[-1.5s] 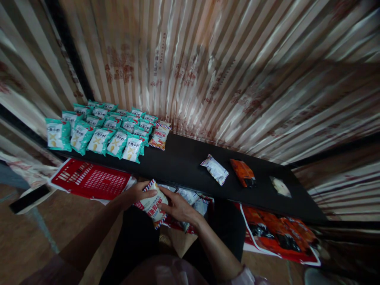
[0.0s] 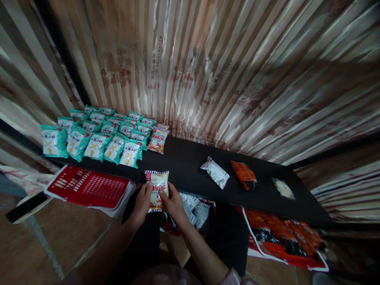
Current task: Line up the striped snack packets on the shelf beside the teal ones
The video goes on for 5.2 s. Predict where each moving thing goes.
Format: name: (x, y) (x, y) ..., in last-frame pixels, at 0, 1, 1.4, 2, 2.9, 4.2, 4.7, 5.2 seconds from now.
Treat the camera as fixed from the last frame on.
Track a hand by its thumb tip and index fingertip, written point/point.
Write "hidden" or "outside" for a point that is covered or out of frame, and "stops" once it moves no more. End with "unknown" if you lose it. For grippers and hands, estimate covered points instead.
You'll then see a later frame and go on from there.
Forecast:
striped-edge cream and orange snack packet: (157, 190) (162, 175) (160, 171) (162, 162) (158, 148) (155, 145) stops
left hand: (151, 182)/(155, 185) (153, 175)/(154, 173) (152, 175)/(152, 169) (153, 168)/(151, 163) (153, 167)/(155, 156) (152, 165)/(154, 153) (152, 165)/(154, 154) (157, 170)/(160, 161)
right hand: (160, 189)/(163, 181) (161, 180)/(163, 176) (160, 176)/(162, 172) (160, 170)/(163, 165) (158, 156)/(161, 150) (158, 153)/(162, 145) (158, 156)/(164, 148) (162, 168)/(163, 160)

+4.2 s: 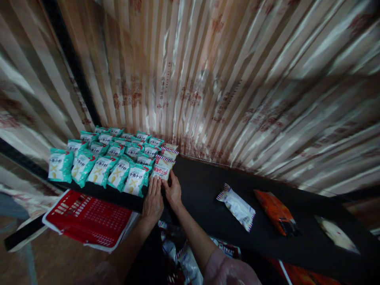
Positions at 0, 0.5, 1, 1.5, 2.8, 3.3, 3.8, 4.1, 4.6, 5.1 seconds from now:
striped-edge cream and orange snack packet: hidden hidden hidden hidden (191, 266) (188, 266) (188, 266) (186, 252) (187, 253) (189, 260)
left hand: (158, 194)/(161, 180) (158, 194)/(160, 181) (164, 202)/(167, 191) (180, 236)/(184, 221) (182, 269)/(182, 263) (182, 266)/(179, 266) (177, 266)/(175, 265) (172, 260)/(172, 259) (174, 268)/(174, 266) (176, 284)/(175, 257)
right hand: (165, 180)/(170, 170) (165, 183)/(171, 173) (170, 199)/(170, 188) (186, 230)/(180, 218) (205, 277)/(200, 261) (203, 273)/(196, 258) (203, 266)/(202, 251) (208, 259)/(212, 246) (202, 258)/(197, 251) (197, 257)/(193, 250)

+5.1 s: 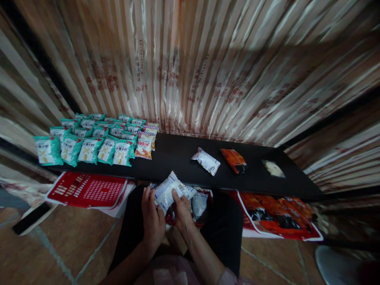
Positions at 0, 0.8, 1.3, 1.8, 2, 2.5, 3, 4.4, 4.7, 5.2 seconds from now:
striped-edge cream and orange snack packet: (167, 192) (162, 193) (161, 193) (159, 196) (157, 198) (161, 203) (164, 205) (160, 197) (159, 196) (159, 191)
left hand: (159, 206)/(157, 191) (163, 210)/(171, 198) (162, 210)/(170, 199) (159, 211)/(168, 200) (159, 211)/(168, 201) (161, 209)/(170, 201) (161, 201)/(168, 198) (155, 186)/(153, 179) (155, 184)/(153, 182) (155, 188)/(157, 189)
right hand: (173, 190)/(172, 189) (169, 190)/(167, 191) (171, 189)/(167, 191) (170, 190)/(180, 183) (170, 192)/(176, 182) (169, 199)/(162, 191) (160, 209)/(162, 190) (164, 195)/(162, 193) (163, 193)/(160, 193) (163, 187)/(159, 190)

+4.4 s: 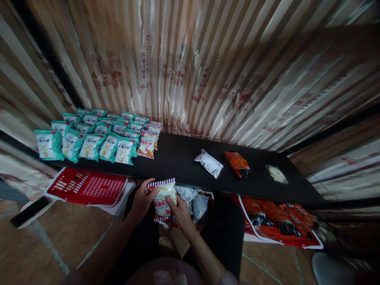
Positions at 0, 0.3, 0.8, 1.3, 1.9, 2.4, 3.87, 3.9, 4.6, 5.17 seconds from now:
striped-edge cream and orange snack packet: (163, 199) (161, 198) (161, 193) (157, 187) (154, 181) (155, 176) (149, 155) (149, 155) (147, 152) (147, 150)
left hand: (158, 188)/(155, 180) (158, 185)/(156, 182) (158, 189)/(159, 190) (154, 186)/(154, 186) (150, 178)/(150, 179) (149, 173)/(149, 173) (149, 175)/(145, 164) (149, 175)/(145, 163) (147, 171)/(143, 159) (147, 170)/(144, 159)
right hand: (167, 197)/(165, 194) (166, 195)/(162, 194) (166, 189)/(161, 191) (163, 183)/(157, 184) (155, 184)/(153, 185) (153, 180)/(153, 179) (149, 163)/(151, 161) (149, 162)/(151, 161) (148, 160)/(149, 158) (148, 157)/(153, 153)

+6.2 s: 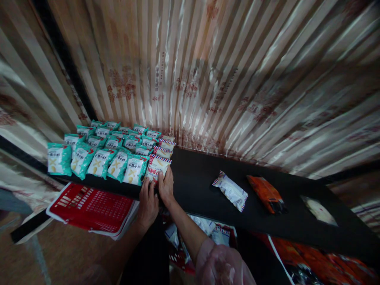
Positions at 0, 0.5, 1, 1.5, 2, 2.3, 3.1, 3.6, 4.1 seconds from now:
left hand: (156, 194)/(154, 181) (155, 195)/(154, 181) (142, 188)/(136, 177) unknown
right hand: (162, 173)/(167, 164) (160, 172)/(168, 164) (158, 174)/(171, 165) (156, 174)/(167, 165) (157, 175)/(171, 165) (162, 179)/(172, 170) (192, 233)/(185, 221) (216, 230)/(219, 223) (210, 226)/(210, 223)

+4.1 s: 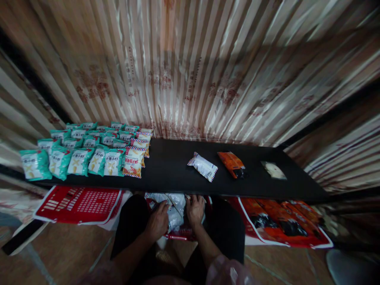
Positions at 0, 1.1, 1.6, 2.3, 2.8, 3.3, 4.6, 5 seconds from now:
striped-edge snack packet with white back: hidden (186, 204) (180, 208) (170, 208) (169, 210) (168, 211) (167, 213) (164, 216)
left hand: (166, 215)/(171, 206) (173, 215)/(181, 208) unknown
right hand: (189, 198)/(190, 196) (184, 216)/(183, 215) (178, 222)/(176, 220) (173, 226)/(170, 222) (179, 214)/(183, 210) (180, 211)/(179, 211) (173, 223)/(174, 221) (167, 228)/(168, 222)

